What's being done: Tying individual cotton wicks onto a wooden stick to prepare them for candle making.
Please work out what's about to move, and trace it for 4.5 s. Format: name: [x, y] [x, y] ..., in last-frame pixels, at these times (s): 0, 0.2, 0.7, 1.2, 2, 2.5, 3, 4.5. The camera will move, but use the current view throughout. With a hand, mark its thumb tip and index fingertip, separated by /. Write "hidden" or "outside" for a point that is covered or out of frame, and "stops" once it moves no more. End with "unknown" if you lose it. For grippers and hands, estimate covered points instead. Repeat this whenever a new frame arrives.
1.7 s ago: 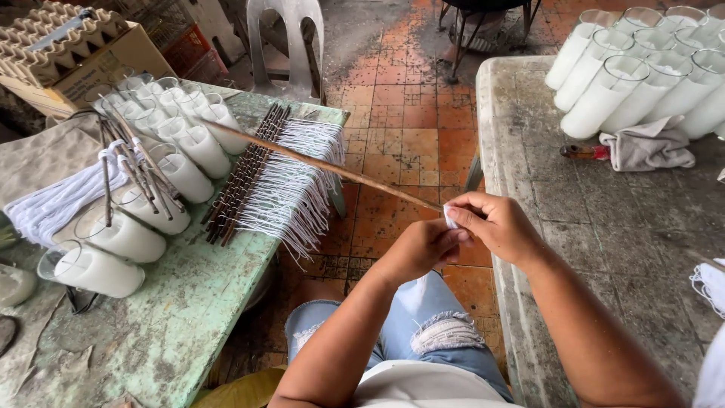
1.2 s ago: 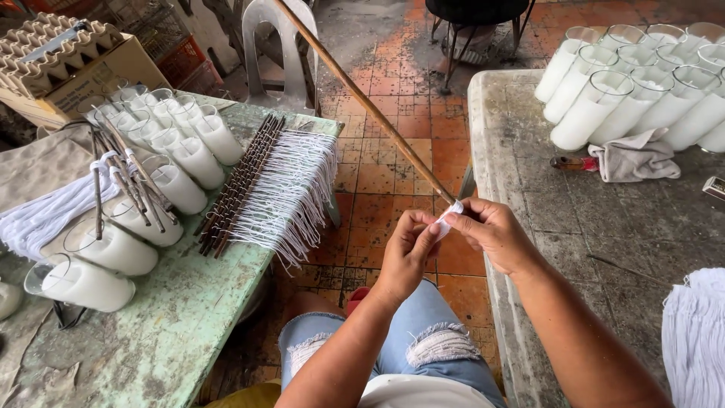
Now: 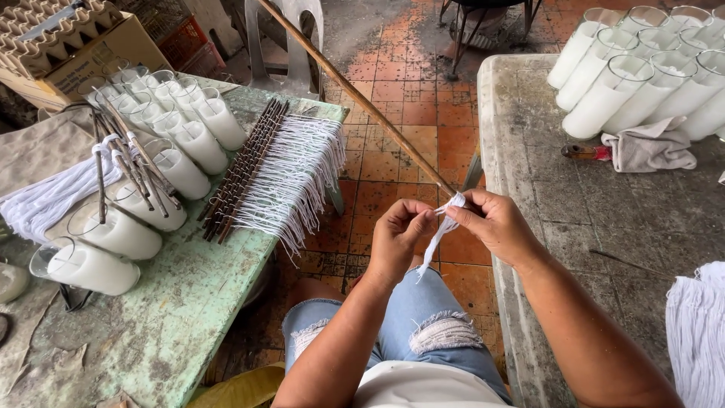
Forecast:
long wooden stick: [368, 108] [364, 102] [333, 151] [355, 159] [353, 152] [365, 146] [422, 117] [385, 149]
small bunch of white cotton wicks: [443, 229] [443, 227] [452, 241] [460, 245] [442, 243] [457, 240] [495, 222] [462, 237]
left hand: [434, 212]/[432, 212] [428, 212]/[429, 211] [385, 196]/[386, 195] [343, 186]/[342, 187] [263, 119]/[258, 129] [248, 110]/[245, 119] [352, 244]/[355, 239] [343, 134]/[349, 145]
right hand: [447, 206]/[446, 207] [448, 207]/[447, 208] [444, 227]/[445, 229] [448, 228]/[450, 226] [451, 222]/[450, 226] [473, 218]/[468, 219] [507, 193]/[506, 198] [472, 206]/[473, 212]

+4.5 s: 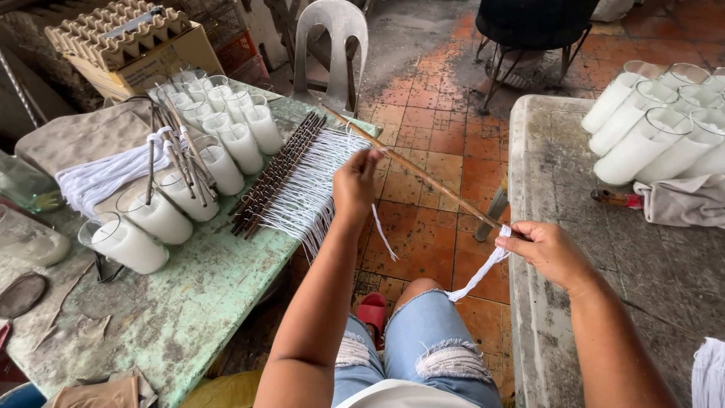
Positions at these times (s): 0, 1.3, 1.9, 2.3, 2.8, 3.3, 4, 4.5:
long wooden stick: [419, 172] [427, 162] [420, 155] [421, 151] [428, 164] [433, 160] [446, 148] [441, 138]
small bunch of white cotton wicks: [485, 266] [494, 240] [483, 254] [480, 253] [485, 259] [501, 261] [497, 251] [495, 243]
left hand: [381, 154]/[385, 165] [471, 223]/[482, 220] [481, 222]/[479, 223] [478, 226]/[478, 222] [430, 177]/[427, 175] [375, 136]/[373, 139] [422, 263]/[420, 265] [500, 237]/[496, 232]
right hand: [498, 237]/[498, 243] [507, 235]/[504, 228] [496, 230]/[495, 234] [488, 231]/[489, 234] [503, 235]/[500, 237] [518, 239]/[518, 242] [516, 232]/[516, 235] [510, 231]/[507, 229]

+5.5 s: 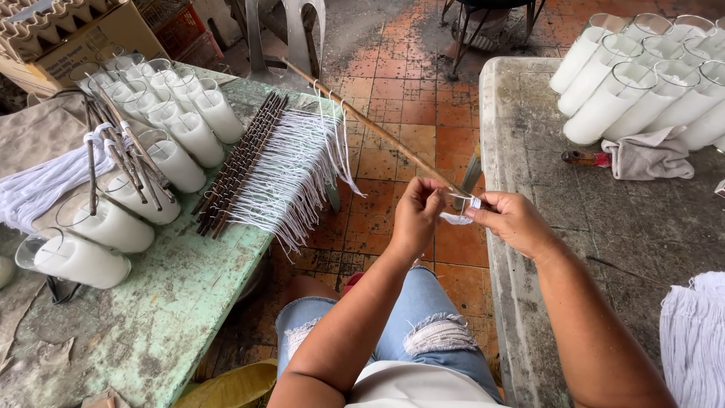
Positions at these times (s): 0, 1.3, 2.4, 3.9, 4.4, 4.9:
long wooden stick: [385, 135] [390, 139] [394, 134] [400, 135] [401, 116] [406, 111]
small bunch of white cotton wicks: [462, 216] [468, 233] [457, 234] [459, 228] [471, 216] [467, 211]
left hand: [444, 191]/[444, 190] [352, 131]/[351, 134] [465, 215]/[462, 212] [372, 253]/[376, 261] [472, 220]/[467, 209] [461, 212]/[458, 211]

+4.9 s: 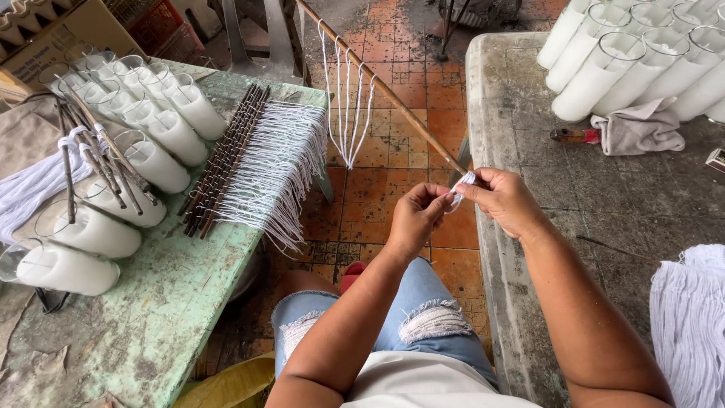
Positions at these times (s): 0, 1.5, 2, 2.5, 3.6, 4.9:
long wooden stick: [389, 93] [385, 112] [381, 112] [376, 128] [384, 114] [387, 110]
small bunch of white cotton wicks: [458, 194] [451, 218] [452, 213] [449, 222] [450, 214] [453, 213]
left hand: [452, 196]/[448, 194] [363, 237]/[367, 237] [464, 202]/[458, 190] [369, 136]/[375, 139] [461, 202]/[458, 191] [381, 235]/[381, 241]

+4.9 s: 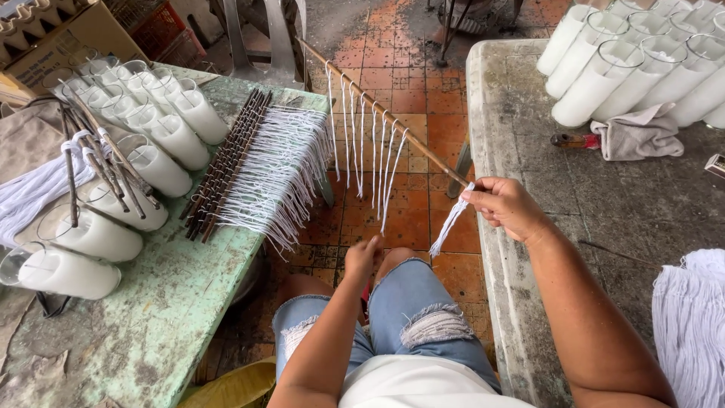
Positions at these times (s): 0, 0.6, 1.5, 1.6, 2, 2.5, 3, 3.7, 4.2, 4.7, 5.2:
long wooden stick: [389, 116] [383, 108] [375, 126] [375, 131] [378, 130] [378, 128] [381, 122] [392, 109] [386, 120] [388, 120] [414, 92]
left hand: [382, 238]/[382, 245] [458, 210]/[452, 200] [432, 180]/[433, 186] [439, 186]/[437, 183] [449, 183]/[447, 180] [442, 165]/[439, 165] [401, 151]/[398, 153] [376, 263]/[370, 272] [458, 193]/[453, 190] [423, 177]/[422, 185] [387, 243]/[387, 249]
right hand: [464, 195]/[466, 198] [462, 198]/[463, 197] [453, 203]/[456, 204] [454, 204]/[457, 205] [452, 203]/[455, 203] [453, 204]/[457, 204] [460, 199]/[461, 201] [464, 195]/[466, 197] [464, 199]/[464, 200] [464, 196]/[467, 199] [477, 185]/[481, 188]

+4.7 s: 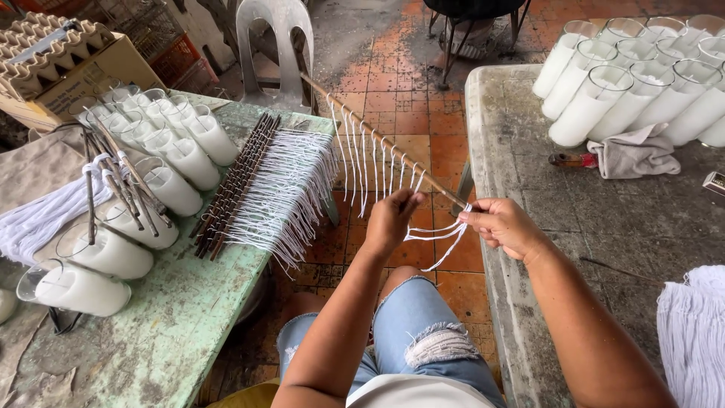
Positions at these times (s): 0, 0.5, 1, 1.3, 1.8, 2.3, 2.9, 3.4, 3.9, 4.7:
long wooden stick: [387, 144] [411, 118] [395, 136] [394, 137] [409, 112] [404, 115] [398, 108] [402, 110] [398, 105] [395, 108]
small bunch of white cotton wicks: [453, 233] [459, 237] [451, 237] [448, 235] [450, 224] [470, 214] [450, 218] [446, 220] [455, 206] [460, 200]
left hand: [422, 197]/[422, 205] [389, 262]/[389, 268] [454, 197]/[450, 196] [426, 180]/[424, 185] [370, 260]/[371, 259] [456, 206]/[463, 197] [457, 204]/[458, 205] [454, 206]/[451, 206] stops
right hand: [462, 215]/[465, 218] [474, 205]/[478, 208] [463, 210]/[465, 214] [459, 212]/[462, 215] [482, 195]/[474, 199] [479, 197]/[472, 201] [465, 199]/[465, 199] [468, 198]/[467, 199] [465, 199]/[464, 201] [475, 189]/[468, 194]

